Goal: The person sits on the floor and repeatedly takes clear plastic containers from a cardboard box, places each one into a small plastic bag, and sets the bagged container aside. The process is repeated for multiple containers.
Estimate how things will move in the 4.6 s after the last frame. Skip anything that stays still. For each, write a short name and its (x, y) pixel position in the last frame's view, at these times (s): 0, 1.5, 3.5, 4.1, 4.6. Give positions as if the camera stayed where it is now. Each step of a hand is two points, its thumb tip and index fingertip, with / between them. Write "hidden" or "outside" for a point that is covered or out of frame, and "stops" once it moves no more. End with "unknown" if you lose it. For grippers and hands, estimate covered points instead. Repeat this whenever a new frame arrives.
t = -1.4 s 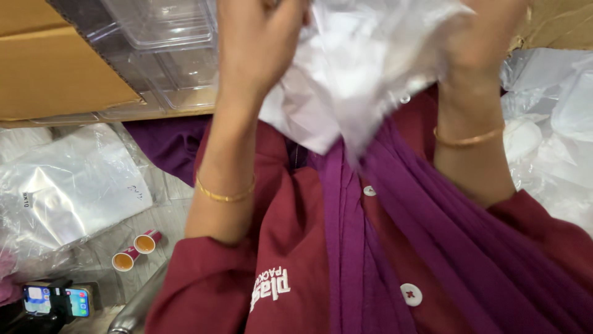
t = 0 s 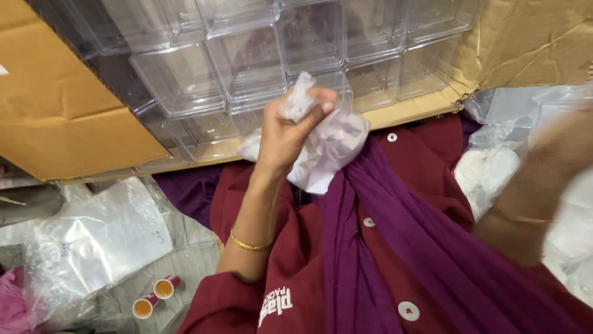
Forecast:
small crumpled white wad: (297, 98) (308, 126) (229, 126) (185, 143) (202, 149)
small translucent plastic bag: hidden hidden (260, 177) (255, 190) (268, 184)
left hand: (330, 108)/(328, 100) (308, 133)/(316, 116) (257, 122)/(259, 124) (212, 138)/(224, 142) (227, 147)/(233, 152)
right hand: (560, 49)/outside (382, 109)/(374, 103) unknown

